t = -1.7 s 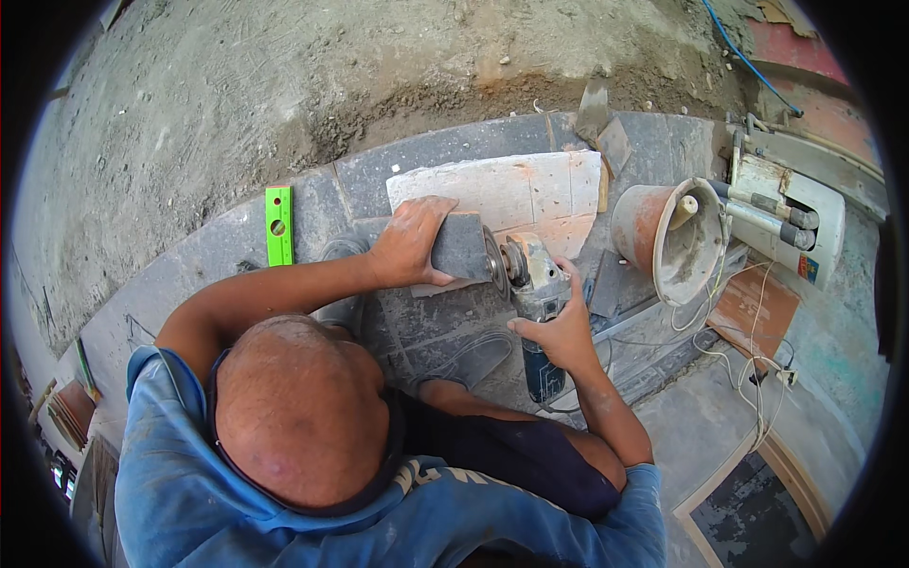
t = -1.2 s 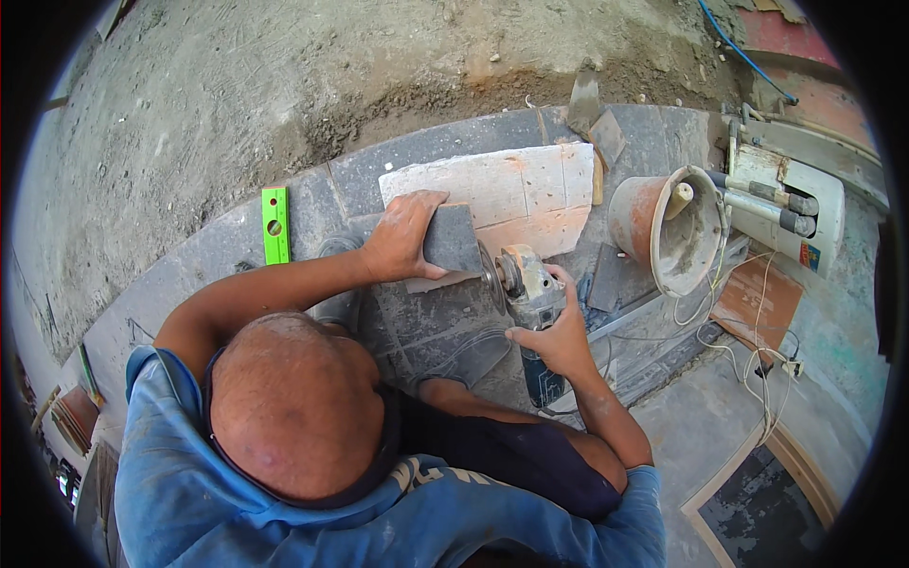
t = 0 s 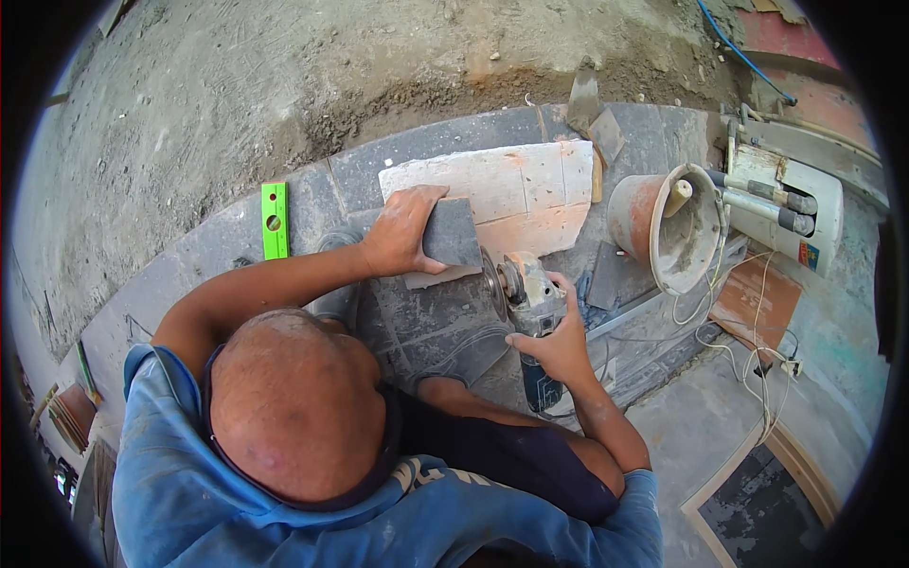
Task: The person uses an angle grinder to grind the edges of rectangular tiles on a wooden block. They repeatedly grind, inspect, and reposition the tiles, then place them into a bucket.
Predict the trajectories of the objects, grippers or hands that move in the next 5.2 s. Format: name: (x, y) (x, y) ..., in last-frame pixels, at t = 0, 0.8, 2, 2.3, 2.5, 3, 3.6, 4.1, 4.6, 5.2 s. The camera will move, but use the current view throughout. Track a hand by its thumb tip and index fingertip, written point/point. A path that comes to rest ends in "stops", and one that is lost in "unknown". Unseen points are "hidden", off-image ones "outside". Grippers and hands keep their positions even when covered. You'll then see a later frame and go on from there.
grey rectangular tile strip with brown back: (423, 233) (421, 230) (393, 241) (386, 238) (389, 235) (381, 228) (378, 222) (375, 218) (372, 213) (323, 150)
blue angle grinder: (533, 321) (529, 328) (557, 250) (555, 245) (560, 250) (554, 249) (557, 256) (556, 240) (553, 250) (553, 240)
left hand: (440, 267)/(445, 188) (436, 264)/(442, 187) (404, 268)/(382, 194) (399, 266)/(384, 213) (402, 264)/(385, 210) (392, 254)/(369, 199) (390, 252)/(361, 193) (386, 248)/(353, 186) (381, 240)/(346, 174) (341, 158)/(269, 98)
right hand: (513, 339)/(546, 276) (508, 344)/(544, 283) (589, 233)/(544, 228) (572, 226)/(540, 230) (572, 231)/(547, 232) (558, 229)/(539, 236) (559, 242)/(575, 227) (551, 243)/(570, 211) (540, 255)/(567, 240) (535, 248)/(570, 230)

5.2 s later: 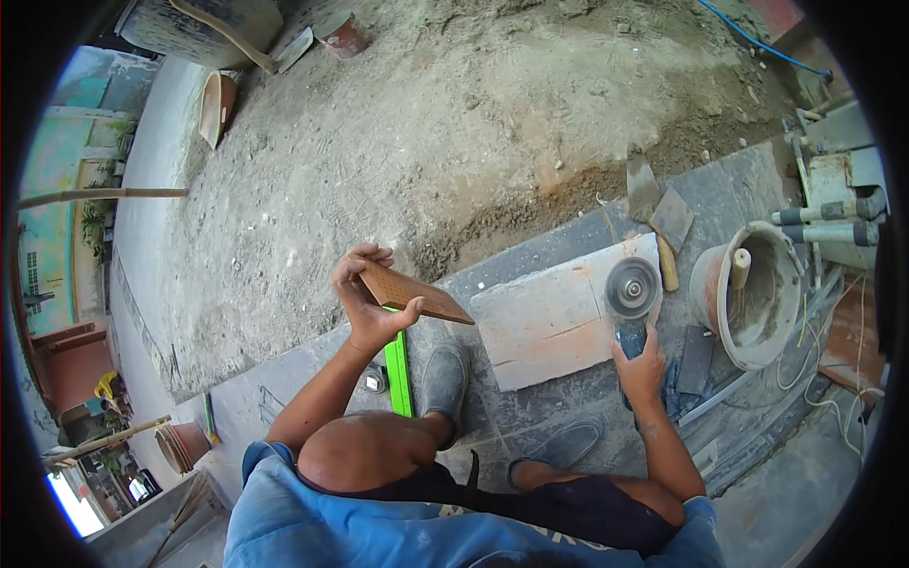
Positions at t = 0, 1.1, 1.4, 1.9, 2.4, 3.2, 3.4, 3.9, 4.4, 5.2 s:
grey rectangular tile strip with brown back: (409, 294) hidden hidden hidden (30, 330) (60, 343) (68, 349) (86, 375) (99, 390) (179, 398)

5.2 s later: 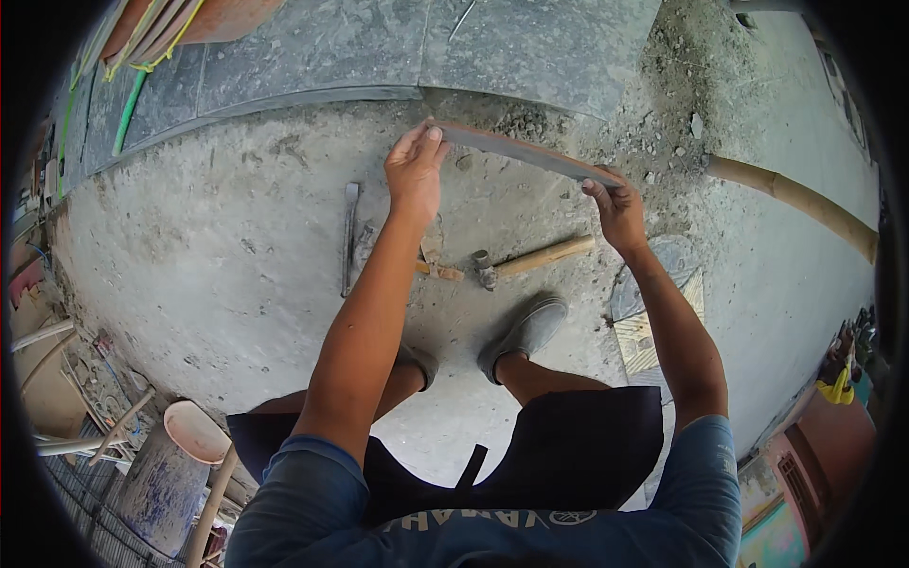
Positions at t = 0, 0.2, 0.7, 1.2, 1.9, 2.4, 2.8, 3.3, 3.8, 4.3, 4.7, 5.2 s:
grey rectangular tile strip with brown back: (523, 152) (524, 128) (515, 105) (514, 105) (520, 105) (525, 104) (524, 102) (526, 104) (523, 104) (504, 103) (515, 108) (516, 111)
left hand: (439, 133)/(437, 124) (436, 113)/(433, 108) (445, 93)/(425, 87) (438, 92)/(414, 91) (489, 99)/(482, 113) (518, 96)/(510, 105) (517, 96)/(510, 105) (516, 95)/(510, 105) (515, 97)/(509, 104) (494, 94)/(488, 109) (478, 93)/(470, 109) (466, 93)/(468, 106)
right hand: (585, 180)/(585, 171) (584, 149)/(587, 140) (574, 126)/(581, 117) (565, 126)/(575, 122) (579, 126)/(581, 120) (582, 124)/(583, 121) (582, 123)/(583, 118) (578, 122)/(584, 124) (578, 122)/(590, 134) (562, 123)/(574, 118) (560, 125)/(572, 117) (560, 134)/(575, 124)

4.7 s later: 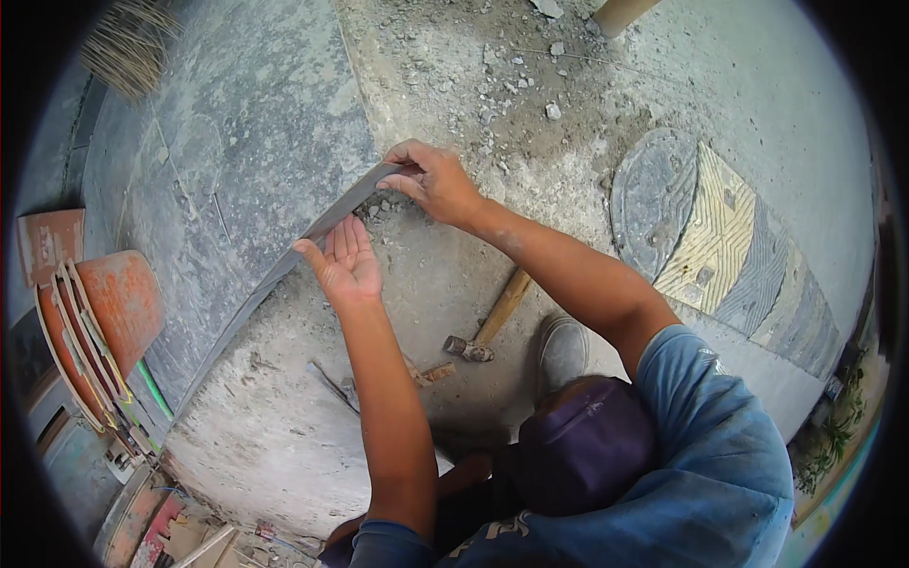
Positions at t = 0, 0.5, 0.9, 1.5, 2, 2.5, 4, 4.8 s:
grey rectangular tile strip with brown back: (341, 210) (343, 213) (340, 221) (340, 229) (341, 224) (335, 215) (329, 207) (325, 208)
left hand: (291, 246)/(334, 228) (284, 257)/(325, 233) (286, 261)/(326, 237) (289, 263)/(329, 244) (294, 255)/(337, 238) (299, 238)/(341, 223) (290, 226)/(334, 214) (286, 233)/(332, 217)
right hand: (384, 184)/(390, 161) (397, 189)/(402, 162) (402, 186)/(405, 172) (406, 187)/(410, 173) (419, 182)/(418, 162) (429, 179)/(433, 163) (406, 197)/(395, 148) (403, 190)/(390, 154)

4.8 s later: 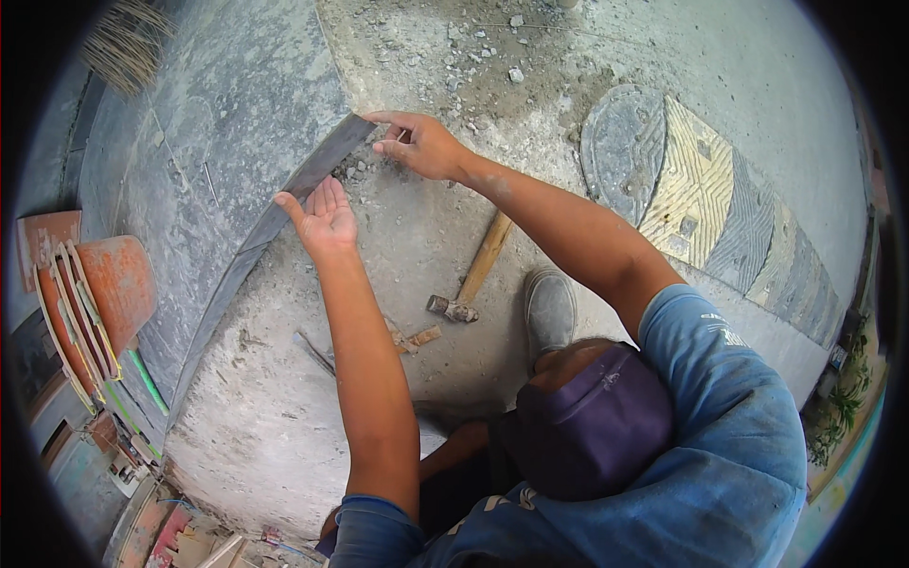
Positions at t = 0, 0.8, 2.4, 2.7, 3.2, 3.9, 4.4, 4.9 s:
grey rectangular tile strip with brown back: (307, 175) (313, 183) (318, 186) (316, 189) (330, 206) (278, 240) (318, 256) (384, 278)
left hand: (271, 198)/(315, 192) (268, 217)/(310, 205) (270, 222)/(310, 209) (270, 222)/(308, 208) (276, 234)/(319, 216) (379, 257)/(312, 265) (418, 268)/(319, 236) (393, 276)/(350, 221)
right hand: (378, 150)/(365, 120) (387, 158)/(378, 136) (379, 153)/(372, 134) (379, 152)/(374, 134) (394, 178)/(386, 164) (308, 236)/(297, 188) (310, 285)/(297, 253) (311, 252)/(300, 211)

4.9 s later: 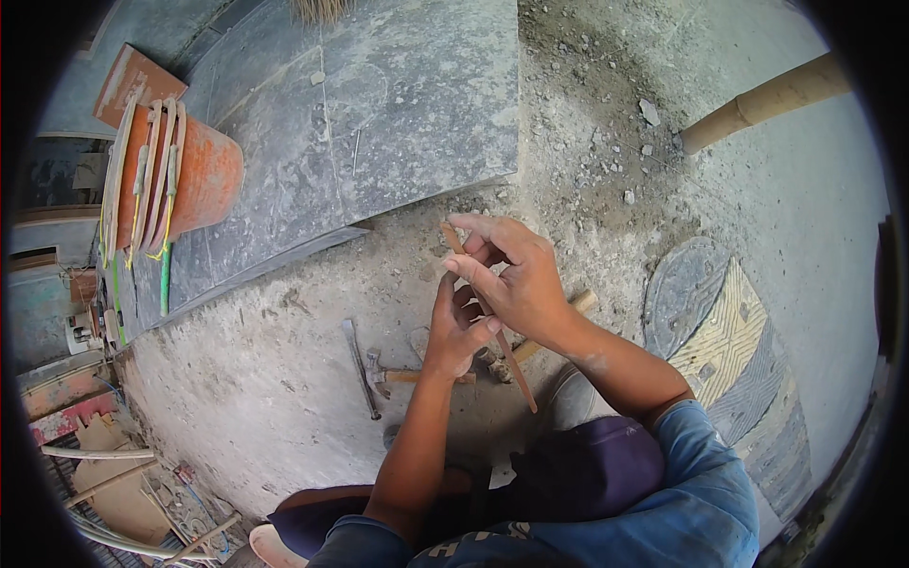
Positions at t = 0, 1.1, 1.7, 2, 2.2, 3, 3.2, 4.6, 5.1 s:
grey rectangular tile strip with brown back: (490, 315) (465, 300) (443, 275) (445, 270) (446, 272) (449, 311) (371, 376) hidden hidden
left hand: (497, 318)/(469, 255) (491, 321)/(447, 255) (474, 307)/(414, 245) (472, 306)/(412, 242) (476, 312)/(417, 239) (463, 347)/(480, 251) (381, 410)/(420, 292) unknown
right hand: (451, 266)/(457, 228) (462, 265)/(470, 241) (468, 263)/(480, 244) (473, 266)/(487, 246) (466, 284)/(483, 261) (440, 278)/(442, 210) (350, 334)/(330, 266) unknown

